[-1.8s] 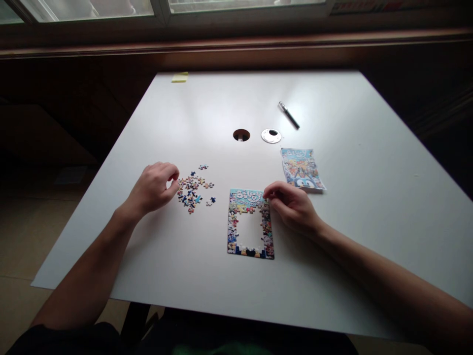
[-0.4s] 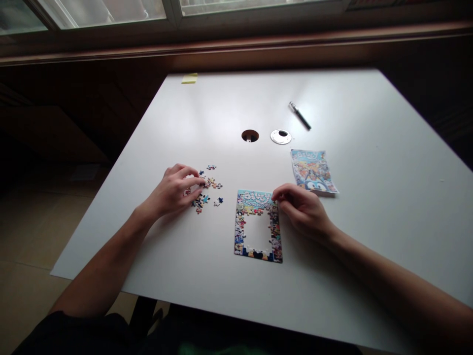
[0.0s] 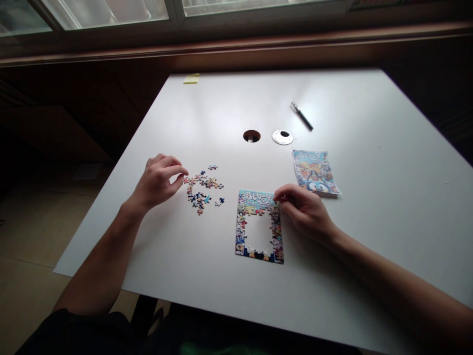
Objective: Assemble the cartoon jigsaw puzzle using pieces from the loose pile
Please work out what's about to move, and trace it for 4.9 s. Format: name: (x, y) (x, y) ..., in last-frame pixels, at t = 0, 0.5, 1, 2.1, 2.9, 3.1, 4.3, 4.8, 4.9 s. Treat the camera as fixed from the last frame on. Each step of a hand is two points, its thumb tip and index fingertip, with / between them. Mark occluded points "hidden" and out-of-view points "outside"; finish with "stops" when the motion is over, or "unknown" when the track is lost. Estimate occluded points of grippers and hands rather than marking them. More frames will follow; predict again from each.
yellow-orange jigsaw piece: (213, 180) (213, 180) (213, 180) (213, 180) (213, 180) (213, 180) (211, 182) (268, 209) (269, 210)
left hand: (182, 175)/(188, 176) (185, 182)/(186, 181) (178, 184)/(178, 184) (196, 189)/(202, 188) (204, 192)/(212, 189) (207, 191)/(214, 187) (210, 180)/(211, 179) (265, 213)/(266, 210) (264, 214)/(265, 211)
right hand: (283, 202)/(276, 201) (282, 202)/(275, 201) (282, 202)/(276, 200) (283, 202)/(276, 200) (284, 202)/(276, 200) (283, 202)/(276, 200) (296, 195)/(290, 194) (279, 204)/(273, 202) (276, 205)/(272, 204)

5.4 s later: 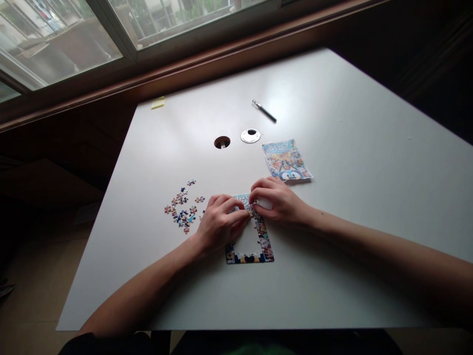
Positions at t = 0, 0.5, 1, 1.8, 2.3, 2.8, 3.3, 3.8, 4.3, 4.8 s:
pinkish jigsaw piece: (168, 209) (168, 209) (168, 209) (168, 209) (168, 209) (168, 209) (165, 207) (165, 207) (173, 204) (176, 201)
left hand: (247, 217)/(250, 216) (250, 227)/(253, 224) (219, 232)/(221, 213) (163, 206)/(161, 205) (163, 208)/(158, 206) (161, 205)/(159, 205) (164, 212)/(168, 208) (165, 212)/(165, 209) (178, 211)/(181, 205) (176, 203)/(177, 199)
right hand: (256, 205)/(253, 205) (256, 205)/(253, 204) (256, 204)/(252, 204) (260, 198)/(268, 198) stops

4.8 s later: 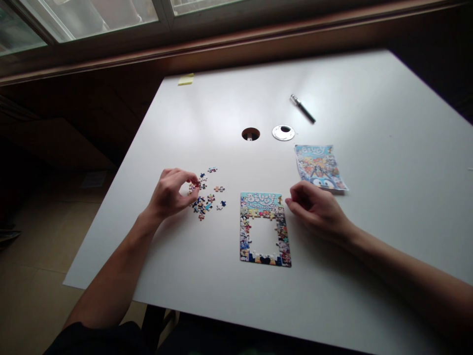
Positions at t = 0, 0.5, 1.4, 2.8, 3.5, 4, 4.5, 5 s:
pinkish jigsaw piece: (195, 185) (182, 171) (181, 174) (183, 173) (182, 172) (182, 173) (247, 218) (255, 217)
left hand: (196, 188)/(197, 183) (184, 176)/(186, 173) (183, 173)/(176, 182) (188, 176)/(183, 175) (185, 176)/(183, 174) (185, 176)/(183, 173) (241, 224)/(250, 215) (250, 228)/(255, 224)
right hand: (288, 202)/(296, 202) (287, 201)/(296, 202) (287, 202)/(295, 202) (287, 201)/(296, 202) (286, 202)/(295, 202) (286, 202)/(295, 202) (283, 208)/(286, 207) (275, 229)/(260, 221)

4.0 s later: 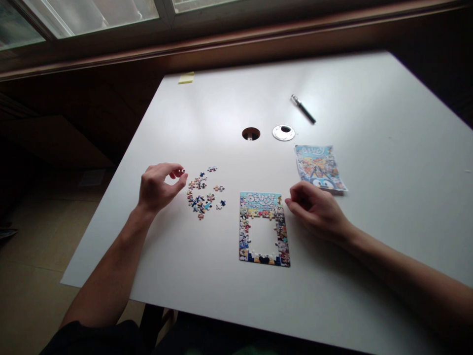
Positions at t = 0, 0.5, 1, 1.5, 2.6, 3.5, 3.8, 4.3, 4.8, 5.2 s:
pinkish jigsaw piece: (182, 172) (246, 218) (254, 217) (254, 217) (252, 221) (252, 220) (246, 215) (248, 214) (253, 219) (252, 221)
left hand: (185, 175)/(182, 172) (240, 223)/(250, 214) (249, 228)/(254, 224) (249, 225)/(249, 224) (248, 226)/(250, 219) (251, 226)/(250, 222) (244, 217)/(247, 214) (243, 215)/(246, 215) (248, 220)/(252, 216) (248, 222)/(253, 222)
right hand: (286, 202)/(294, 202) (282, 208)/(286, 207) (274, 229)/(259, 221) (274, 229)/(261, 221) (274, 229)/(261, 222) (273, 229)/(261, 222) (274, 229)/(261, 222) (269, 216)/(266, 212) (261, 221)/(260, 220) (260, 224)/(260, 223)

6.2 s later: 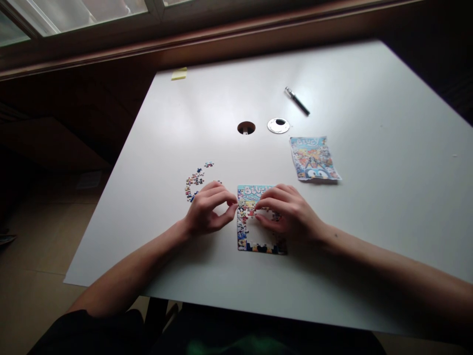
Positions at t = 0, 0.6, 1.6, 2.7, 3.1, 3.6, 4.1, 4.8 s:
pinkish jigsaw piece: (250, 212) (246, 212) (218, 197) stops
left hand: (238, 207)/(238, 207) (237, 211)/(240, 210) (210, 198)/(220, 198) (189, 193)/(192, 196) (195, 191)/(199, 190) (186, 179)/(192, 178) (180, 179)/(185, 180) (188, 179)/(192, 178)
right hand: (259, 213)/(258, 211) (259, 213)/(258, 210) (282, 196)/(278, 196) (279, 199)/(275, 200) (279, 198)/(276, 199) (282, 197)/(276, 198) stops

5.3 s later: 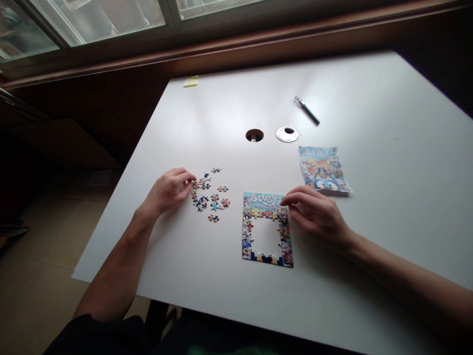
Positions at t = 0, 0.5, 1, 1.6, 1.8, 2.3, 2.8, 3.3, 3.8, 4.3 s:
tan multicolored jigsaw piece: (194, 195) (194, 195) (191, 192) (191, 193) (192, 193) (194, 195) (252, 231) (262, 228) (260, 221) (257, 218)
left hand: (192, 183)/(197, 182) (188, 187)/(193, 189) (191, 194)/(195, 194) (184, 194)/(187, 192) (187, 195)/(190, 194) (194, 197)/(196, 196) (245, 235)/(254, 235) (253, 234)/(259, 233) (249, 230)/(254, 228) (246, 229)/(253, 224)
right hand: (292, 207)/(284, 206) (292, 207)/(283, 206) (292, 207)/(284, 207) (291, 207)/(284, 207) (291, 207)/(284, 206) (290, 207)/(283, 207) (278, 223)/(275, 219) (272, 230)/(269, 228) (268, 224)/(266, 224) (267, 221)/(267, 221)

